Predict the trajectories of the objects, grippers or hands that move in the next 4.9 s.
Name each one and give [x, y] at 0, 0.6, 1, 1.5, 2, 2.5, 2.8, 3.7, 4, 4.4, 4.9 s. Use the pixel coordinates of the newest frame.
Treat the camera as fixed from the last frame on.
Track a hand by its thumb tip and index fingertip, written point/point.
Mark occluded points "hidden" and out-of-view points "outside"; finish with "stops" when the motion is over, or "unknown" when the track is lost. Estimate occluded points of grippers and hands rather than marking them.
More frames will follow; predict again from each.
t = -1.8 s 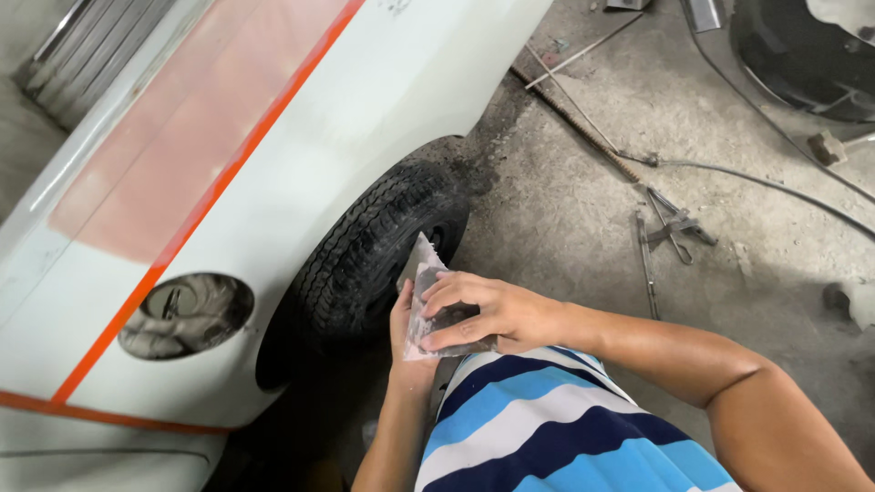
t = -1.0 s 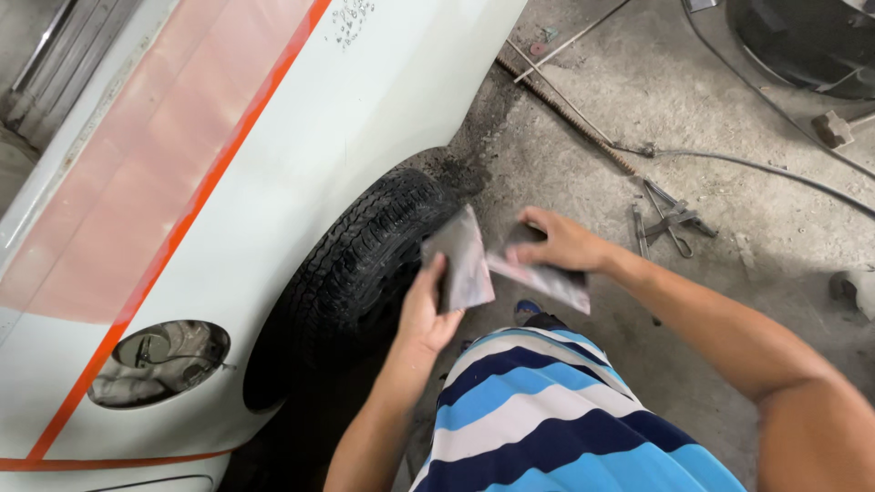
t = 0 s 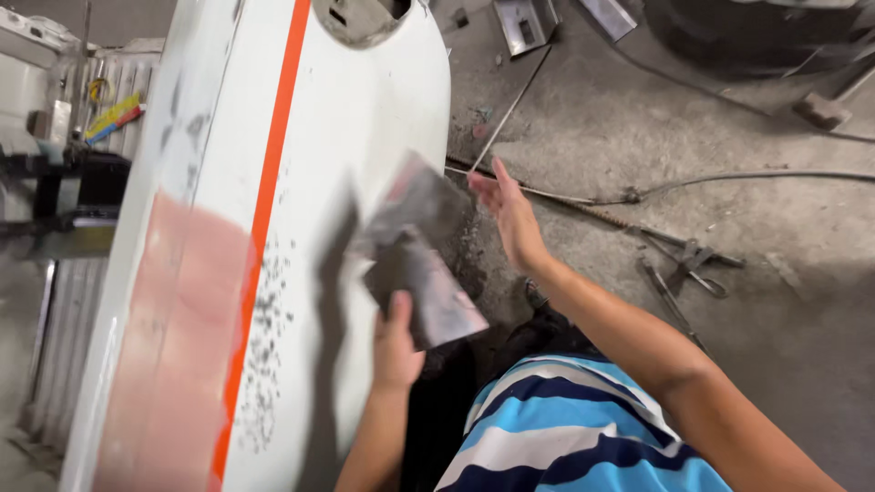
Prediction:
metal putty spreader with pink filler: [425, 290] [338, 264] [342, 244] [345, 222] [440, 223] [467, 200] [351, 206] [358, 229] [362, 194] [373, 216] [426, 207]
metal putty spreader with red streak: [417, 212] [324, 190] [333, 173] [332, 160] [433, 155] [469, 131] [299, 136] [315, 167] [329, 133] [344, 155] [500, 134]
left hand: [399, 302]/[406, 283] [312, 245]/[314, 236] [317, 233]/[325, 236] [322, 210]/[330, 213] [422, 218]/[421, 227] [438, 188]/[442, 196] [335, 193]/[333, 189] [328, 205]/[312, 209] [339, 188]/[343, 189] [358, 219]/[358, 207] [418, 204]/[421, 211]
right hand: [501, 187]/[491, 169] [415, 60]/[410, 50] [404, 67]/[393, 56] [397, 71]/[383, 71] [479, 142]/[447, 152] [485, 123]/[475, 133] [413, 112]/[414, 86] [385, 63]/[372, 75] [406, 142]/[408, 115] [450, 134]/[444, 132] [497, 139]/[483, 130]

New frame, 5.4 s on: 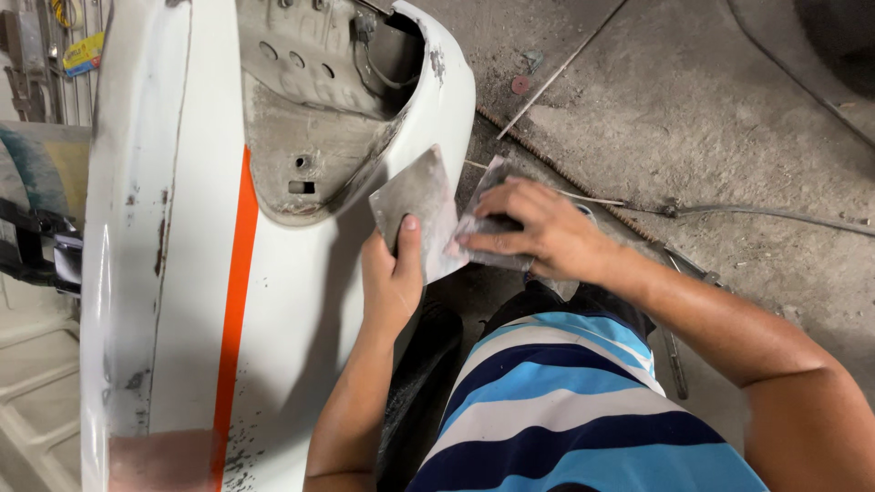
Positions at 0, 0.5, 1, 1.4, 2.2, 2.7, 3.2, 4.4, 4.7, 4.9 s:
metal putty spreader with pink filler: [420, 215] [341, 248] [343, 249] [337, 252] [336, 253] [434, 213] [531, 292] [451, 230] [460, 245] [429, 235]
metal putty spreader with red streak: [511, 216] [473, 89] [466, 81] [467, 94] [450, 137] [516, 237] [570, 199] [584, 267] [561, 186] [532, 241]
left hand: [411, 222]/[418, 223] [329, 263]/[334, 249] [329, 267]/[337, 251] [324, 271]/[327, 250] [326, 273]/[326, 254] [410, 224]/[425, 201] [499, 264]/[532, 256] [429, 236]/[436, 203] [450, 247]/[449, 228] [418, 235]/[413, 216]
right hand: [518, 245]/[460, 241] [481, 105]/[451, 80] [475, 98]/[441, 75] [476, 121]/[445, 88] [454, 155]/[436, 114] [531, 276]/[488, 273] [572, 160]/[564, 148] [566, 287]/[539, 263] [562, 232]/[504, 229] [535, 274]/[484, 269]

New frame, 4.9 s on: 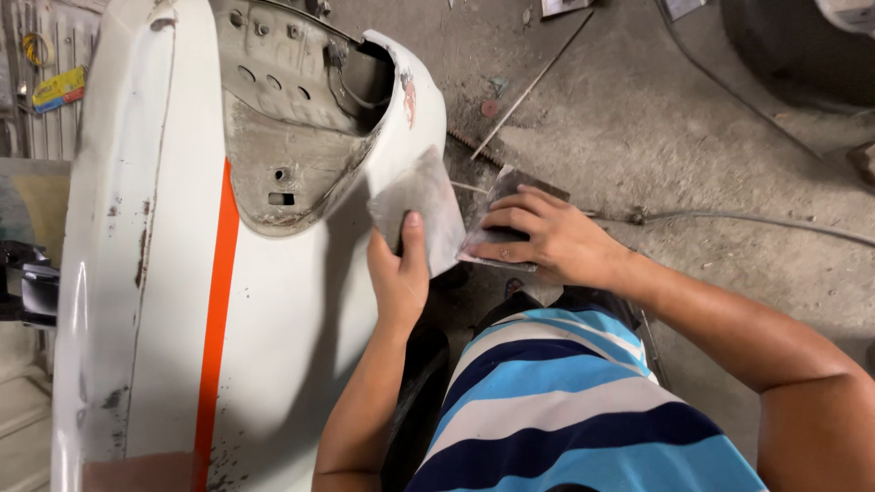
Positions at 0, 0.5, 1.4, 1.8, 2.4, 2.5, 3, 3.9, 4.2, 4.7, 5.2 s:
metal putty spreader with pink filler: [420, 215] [325, 246] [329, 238] [329, 243] [330, 241] [329, 241] [329, 242] [338, 241] [340, 236] [334, 241] [337, 244]
metal putty spreader with red streak: [517, 219] [442, 113] [441, 152] [438, 128] [459, 104] [452, 109] [453, 108] [445, 115] [442, 141] [471, 143] [462, 132]
left hand: [410, 213]/[404, 200] [312, 257]/[294, 235] [316, 250]/[300, 225] [316, 250]/[302, 226] [317, 250]/[299, 226] [317, 250]/[299, 226] [318, 250]/[297, 226] [327, 247]/[302, 221] [330, 245]/[304, 217] [325, 248]/[299, 219] [325, 252]/[306, 226]
right hand: [520, 251]/[472, 245] [453, 129]/[432, 101] [452, 160]/[428, 134] [443, 145]/[424, 113] [463, 119]/[438, 90] [456, 122]/[433, 95] [455, 126]/[433, 98] [455, 131]/[431, 103] [442, 167]/[428, 133] [474, 158]/[454, 124] [468, 162]/[433, 124]

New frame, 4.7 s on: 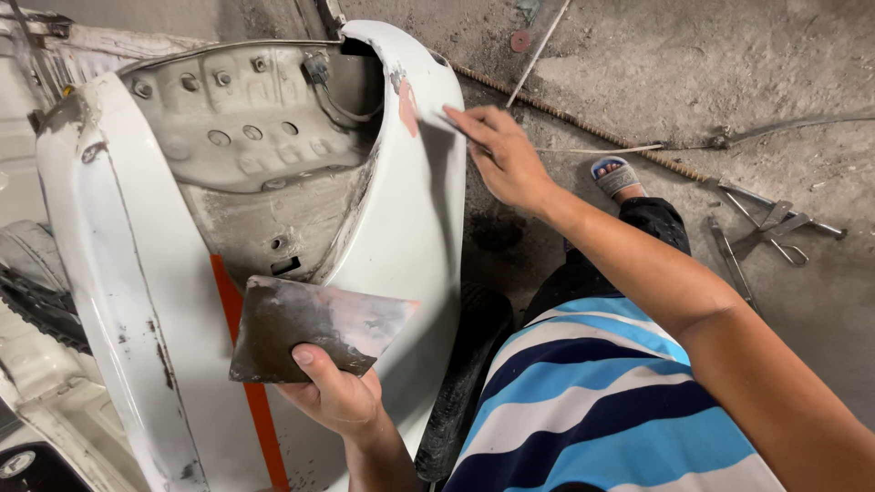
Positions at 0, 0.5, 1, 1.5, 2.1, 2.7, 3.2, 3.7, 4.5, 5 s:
metal putty spreader with pink filler: [316, 329] [320, 328] [332, 325] [342, 317] [428, 245] [386, 229] [324, 304] [333, 302] stops
metal putty spreader with red streak: [468, 135] [452, 128] [470, 94] [455, 51] [513, 187] [518, 192] [428, 98] [425, 103] [437, 112] [433, 90]
left hand: [303, 350]/[274, 310] [306, 350]/[285, 313] [317, 346]/[305, 310] [326, 336]/[310, 305] [395, 261]/[402, 241] [369, 247]/[380, 228] [310, 328]/[299, 288] [319, 325]/[311, 289] stops
right hand: [475, 151]/[441, 118] [467, 160]/[413, 130] [472, 134]/[420, 120] [454, 96]/[407, 89] [532, 214]/[500, 194] [527, 251]/[474, 251] [443, 111]/[400, 93] [439, 119]/[391, 103] [450, 129]/[400, 119] [456, 103]/[400, 103]

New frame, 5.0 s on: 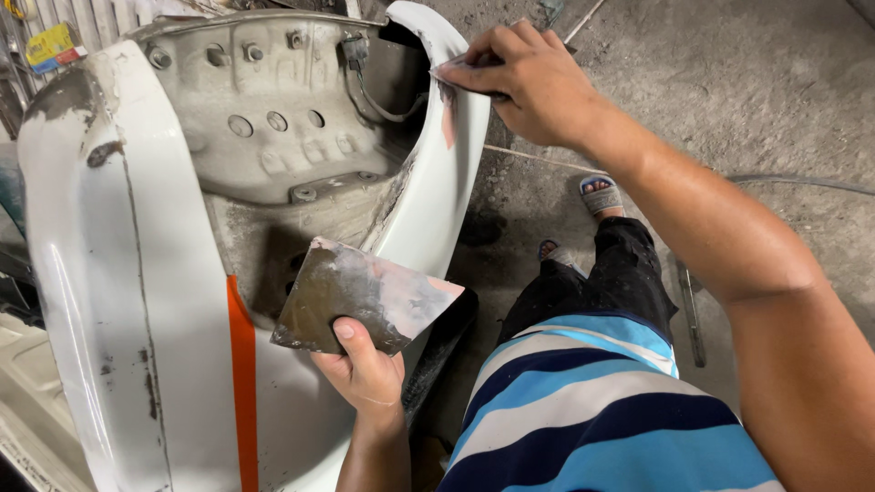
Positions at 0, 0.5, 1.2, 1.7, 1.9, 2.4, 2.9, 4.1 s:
metal putty spreader with pink filler: [361, 298] [360, 295] [373, 289] [380, 302] [386, 294] [386, 292] [384, 290] [397, 294]
metal putty spreader with red streak: [485, 77] [491, 82] [480, 168] [492, 122] [485, 108] [500, 133] stops
left hand: [347, 321]/[333, 277] [347, 318]/[332, 277] [361, 307]/[341, 267] [353, 329]/[331, 264] [362, 319]/[343, 260] [364, 313]/[346, 258] [363, 313]/[346, 259] [374, 314]/[357, 262]
right hand: [506, 95]/[447, 85] [505, 102]/[453, 96] [505, 204]/[450, 180] [507, 158]/[473, 125] [501, 134]/[472, 92] [510, 150]/[472, 118] [514, 149]/[471, 120] [484, 107]/[508, 86]

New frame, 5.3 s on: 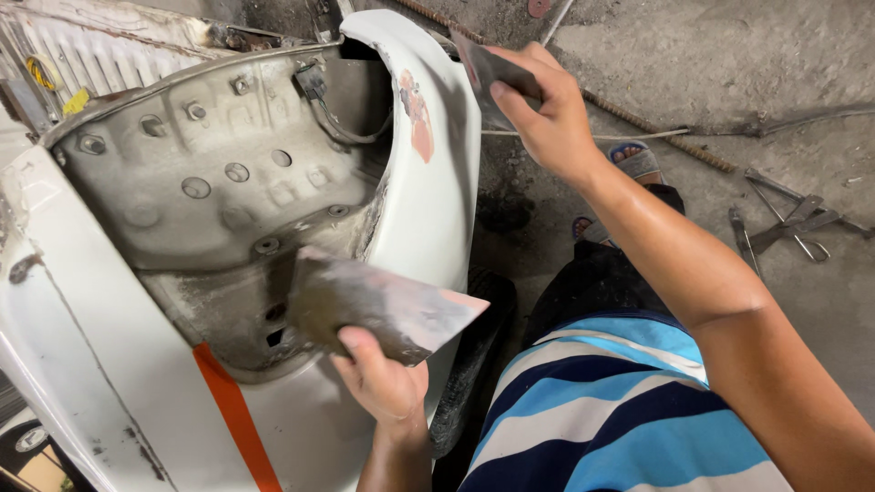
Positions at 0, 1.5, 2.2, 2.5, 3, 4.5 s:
metal putty spreader with pink filler: [379, 306] [361, 358] [458, 302] [452, 287] [471, 260] [396, 316]
metal putty spreader with red streak: [492, 78] [290, 240] [451, 204] [611, 221] [570, 328] [444, 156]
left hand: [361, 327]/[349, 276] [339, 387]/[325, 337] [435, 319]/[434, 287] [423, 296]/[441, 267] [439, 257]/[453, 231] [355, 346]/[358, 287]
right hand: [498, 91]/[495, 56] [470, 134]/[424, 117] [535, 175]/[498, 136] [597, 228]/[618, 169] [572, 335]/[577, 319] [484, 159]/[418, 128]

